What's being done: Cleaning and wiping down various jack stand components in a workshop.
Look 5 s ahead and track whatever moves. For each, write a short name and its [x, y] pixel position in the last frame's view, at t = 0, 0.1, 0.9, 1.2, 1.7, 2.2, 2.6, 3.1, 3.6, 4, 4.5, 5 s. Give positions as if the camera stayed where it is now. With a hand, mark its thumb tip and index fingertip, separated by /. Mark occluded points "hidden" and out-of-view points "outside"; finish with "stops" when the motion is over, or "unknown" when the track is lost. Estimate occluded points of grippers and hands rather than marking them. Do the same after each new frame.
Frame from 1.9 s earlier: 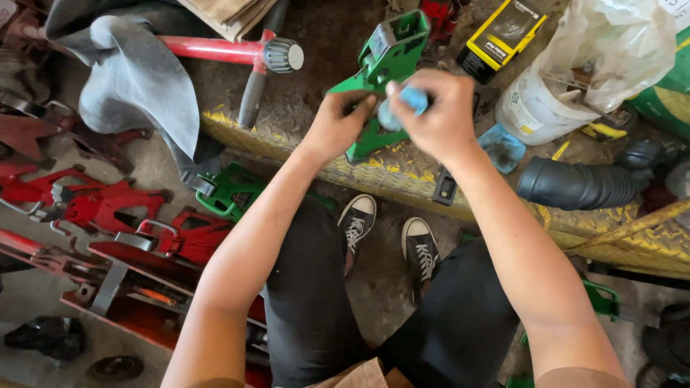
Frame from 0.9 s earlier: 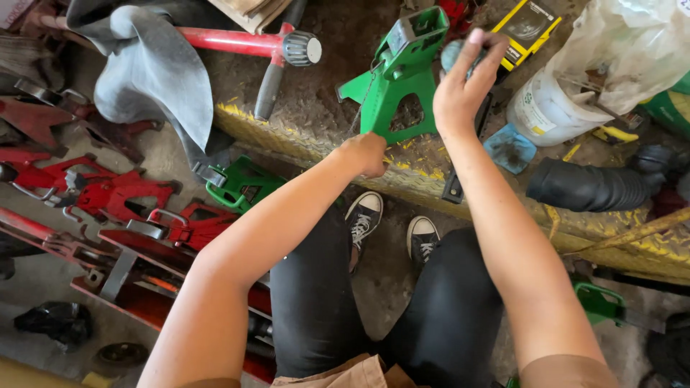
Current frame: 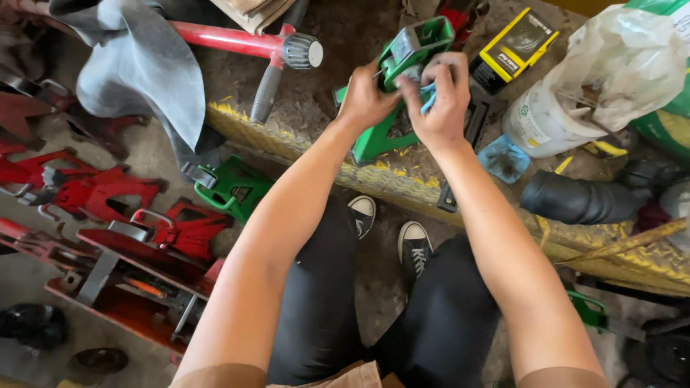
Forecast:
green jack stand base: [396, 88] [396, 89] [382, 88] [386, 96] [397, 101] [398, 102] [395, 97] [395, 95] [393, 101] [396, 105] stops
light blue wiping rag: [420, 89] [421, 91] [396, 104] [399, 133] [404, 176] [395, 196] [407, 182] [417, 172] [475, 145] [454, 139] [468, 130] [461, 112]
left hand: [404, 87]/[403, 60] [404, 88]/[402, 60] [389, 50]/[385, 59] [400, 65]/[397, 71] [407, 72]/[403, 74] [406, 71]/[401, 72] [396, 61]/[389, 71] [385, 58]/[376, 64] [386, 58]/[378, 57] [394, 65]/[388, 60] [391, 69]/[390, 69] [382, 67]/[385, 62]
right hand: [402, 76]/[431, 81] [400, 86]/[431, 83] [394, 105]/[391, 88] [391, 134]/[382, 123] [392, 171]/[390, 162] [390, 201]/[385, 189] [396, 191]/[399, 175] [408, 175]/[419, 162] [464, 146]/[479, 140] [446, 143]/[460, 139] [457, 136]/[471, 126] [447, 113]/[463, 107]

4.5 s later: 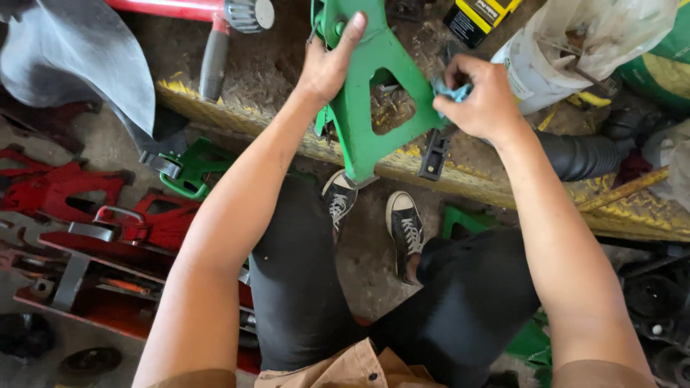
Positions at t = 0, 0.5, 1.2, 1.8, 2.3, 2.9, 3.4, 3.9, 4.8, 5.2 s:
light blue wiping rag: [451, 91] [442, 71] [429, 84] [429, 86] [435, 61] [402, 72] [379, 101] [385, 107] [380, 66] [390, 64]
left hand: [361, 25]/[360, 24] [350, 23]/[354, 16] [347, 17]/[349, 24] [361, 26]/[358, 21] [367, 33]/[370, 33] [364, 32]/[362, 32] [367, 38]/[366, 36] [366, 39]/[364, 39] [339, 34]/[356, 37] [342, 39]/[358, 55]
right hand: [439, 98]/[453, 86] [427, 74]/[444, 65] [416, 91]/[421, 74] [415, 95]/[420, 77] [425, 62]/[430, 50] [381, 82]/[385, 66] [367, 115]/[362, 106] [378, 124]/[374, 115] [369, 88]/[383, 63] [391, 68]/[403, 45]

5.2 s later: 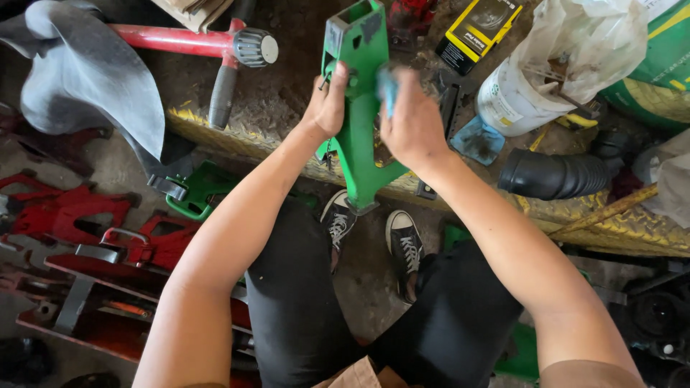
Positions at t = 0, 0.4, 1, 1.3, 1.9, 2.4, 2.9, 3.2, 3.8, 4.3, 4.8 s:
green jack stand base: [364, 101] [370, 97] [365, 99] [364, 101] [367, 108] [367, 104] [362, 106] [365, 112] [369, 112] [362, 115] [371, 115]
light blue wiping rag: [386, 89] [414, 63] [397, 75] [378, 94] [401, 77] [403, 64] [380, 74] [363, 96] [414, 58] [375, 88] [375, 87]
left hand: [342, 66]/[357, 80] [340, 61]/[360, 70] [339, 60]/[359, 72] [343, 64]/[358, 79] [351, 75]/[359, 87] [347, 71]/[357, 87] [333, 76]/[359, 80] [335, 82]/[348, 80] [352, 80]/[365, 87] [348, 82]/[364, 90] [352, 74]/[366, 88]
right hand: [387, 93]/[398, 72] [411, 64]/[423, 48] [397, 76]/[408, 59] [372, 102]/[378, 81] [393, 77]/[406, 62] [400, 66]/[412, 54] [385, 73]/[397, 59] [357, 108]/[365, 89] [410, 56]/[424, 50] [382, 88]/[394, 74] [374, 91]/[384, 76]

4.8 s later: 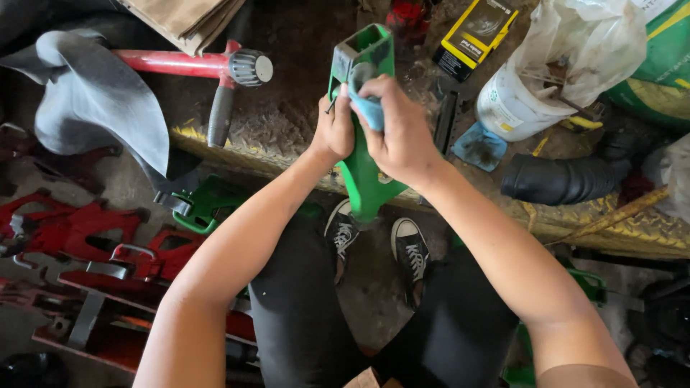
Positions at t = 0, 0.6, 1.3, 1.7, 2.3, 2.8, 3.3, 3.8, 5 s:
green jack stand base: [367, 124] [352, 103] [354, 104] [355, 107] [354, 104] [357, 113] [376, 111] [386, 115] [390, 115]
light blue wiping rag: [365, 99] [380, 110] [376, 95] [366, 101] [369, 105] [372, 104] [393, 94] [416, 79] [418, 83]
left hand: [346, 85]/[361, 98] [312, 56]/[346, 59] [315, 58]/[342, 63] [318, 59]/[344, 65] [315, 58]/[337, 58] [325, 59]/[363, 68] [345, 50]/[380, 73] [380, 87]/[348, 77] [392, 98]/[384, 103]
right hand: [365, 103]/[373, 89] [374, 111]/[383, 102] [357, 102]/[368, 92] [352, 110]/[361, 98] [363, 112]/[369, 95] [364, 111]/[378, 88] [386, 91]/[396, 84] [411, 78]/[423, 77] [414, 82]/[428, 72]

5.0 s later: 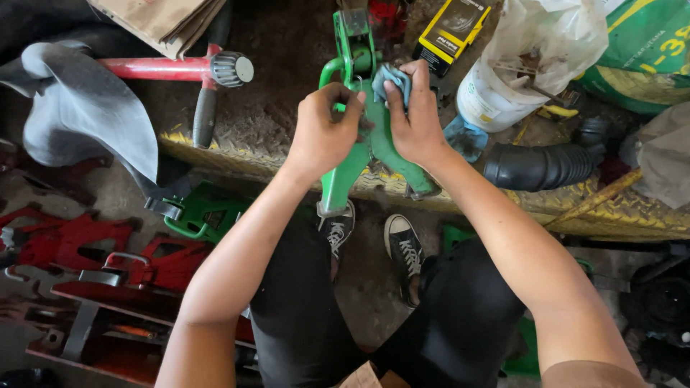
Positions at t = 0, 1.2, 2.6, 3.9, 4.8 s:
green jack stand base: [367, 116] [360, 115] [353, 120] [358, 120] [355, 115]
light blue wiping rag: [391, 84] [387, 85] [345, 178] [390, 142] [374, 145]
left hand: [366, 99]/[359, 105] [319, 73]/[317, 87] [342, 73]/[344, 92] [345, 76]/[348, 85] [339, 73]/[339, 77]
right hand: [388, 83]/[400, 73] [385, 85]/[395, 79] [346, 176]/[346, 151] [380, 158]/[382, 139] [362, 152]/[372, 141]

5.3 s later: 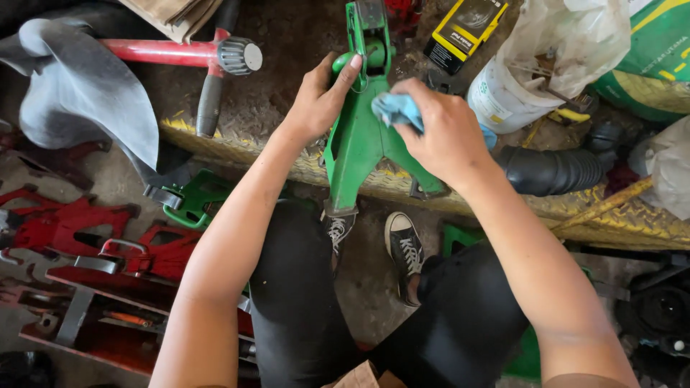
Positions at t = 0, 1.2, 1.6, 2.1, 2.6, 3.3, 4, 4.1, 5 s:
light blue wiping rag: [397, 110] [417, 126] [415, 162] [398, 154] [430, 179] [420, 115] [399, 121] [406, 107] [406, 119]
left hand: [357, 63]/[354, 70] [361, 80]/[357, 79] [362, 80]/[357, 81] [358, 67]/[354, 66] [361, 74]/[358, 74] [370, 86]/[365, 84] [363, 80]/[361, 80] stops
right hand: [391, 123]/[392, 100] [428, 132]/[425, 113] [408, 173]/[404, 157] [391, 166]/[393, 149] [425, 199]/[421, 177] [400, 129]/[408, 110] [402, 130]/[387, 113] [406, 119]/[393, 101] [392, 122]/[392, 108]

